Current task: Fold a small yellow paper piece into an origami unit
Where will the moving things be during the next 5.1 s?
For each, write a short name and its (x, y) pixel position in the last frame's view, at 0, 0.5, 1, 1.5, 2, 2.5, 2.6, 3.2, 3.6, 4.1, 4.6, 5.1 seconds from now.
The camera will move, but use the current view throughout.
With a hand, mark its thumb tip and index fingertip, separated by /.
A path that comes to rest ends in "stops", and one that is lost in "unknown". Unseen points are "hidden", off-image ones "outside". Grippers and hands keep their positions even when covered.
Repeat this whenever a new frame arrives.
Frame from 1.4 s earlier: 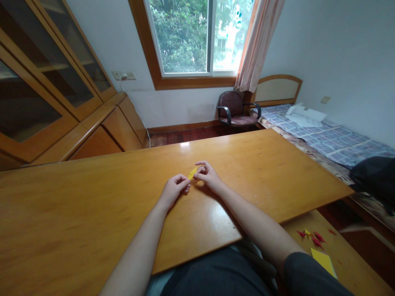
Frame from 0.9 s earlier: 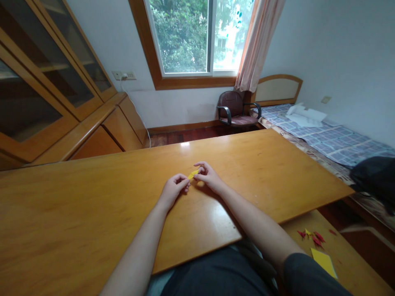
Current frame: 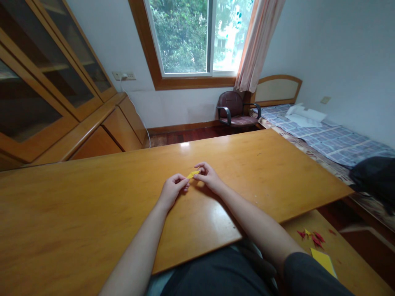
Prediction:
right hand: (194, 177)/(196, 168) (196, 176)/(198, 167) (192, 179)/(193, 173) (192, 176)/(193, 178) stops

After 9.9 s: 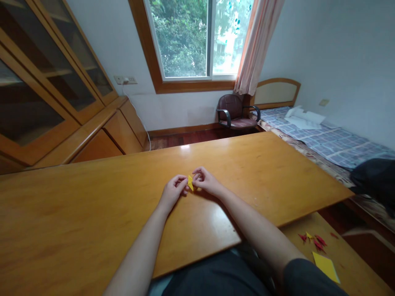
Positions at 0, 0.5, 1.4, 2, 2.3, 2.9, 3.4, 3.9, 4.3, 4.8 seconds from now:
right hand: (192, 184)/(194, 175) (193, 185)/(192, 176) (192, 184)/(192, 180) (191, 185)/(190, 184) (192, 183)/(191, 182) (191, 182)/(191, 181) (191, 182)/(191, 181) (191, 183)/(191, 183) stops

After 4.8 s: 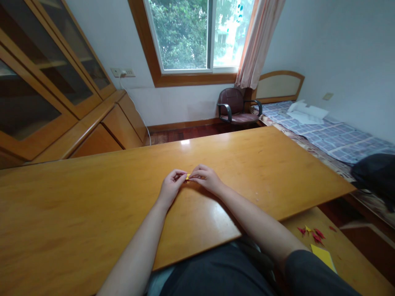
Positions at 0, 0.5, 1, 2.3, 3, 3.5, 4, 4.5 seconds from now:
small folded yellow paper piece: (188, 176) (189, 175) (190, 175) (187, 175) (198, 195) (205, 200) (206, 197) (192, 172)
left hand: (187, 176)/(186, 176) (189, 176)/(187, 175) (188, 177)/(188, 176) (191, 178)/(187, 175) (190, 176)/(189, 176) (201, 194)/(200, 192) (202, 194)/(201, 196) (189, 176)/(187, 178)
right hand: (190, 179)/(189, 180) (192, 177)/(191, 178) (191, 177)/(192, 178) (192, 176)/(193, 175) (193, 174)/(193, 173) (207, 160)/(206, 161) (206, 160)/(206, 162) (195, 173)/(195, 172)

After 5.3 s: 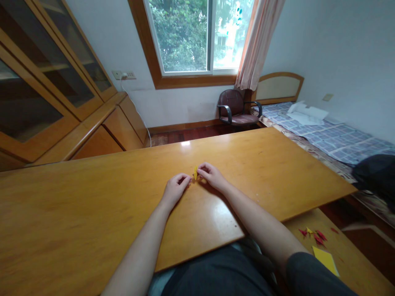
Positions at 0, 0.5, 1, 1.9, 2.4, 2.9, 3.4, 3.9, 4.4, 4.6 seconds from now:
left hand: (190, 179)/(191, 182) (190, 177)/(189, 177) (188, 177)/(187, 178) (190, 178)/(190, 178) (190, 178)/(188, 177) (188, 176)/(186, 175) (189, 177)/(188, 177) (190, 178)/(190, 178) (190, 176)/(186, 175) (190, 176)/(187, 176)
right hand: (197, 171)/(199, 172) (194, 180)/(196, 178) (195, 178)/(195, 174) (194, 176)/(193, 177) (193, 176)/(192, 177) (191, 179)/(192, 180) (192, 178)/(193, 178) (191, 179)/(194, 177) stops

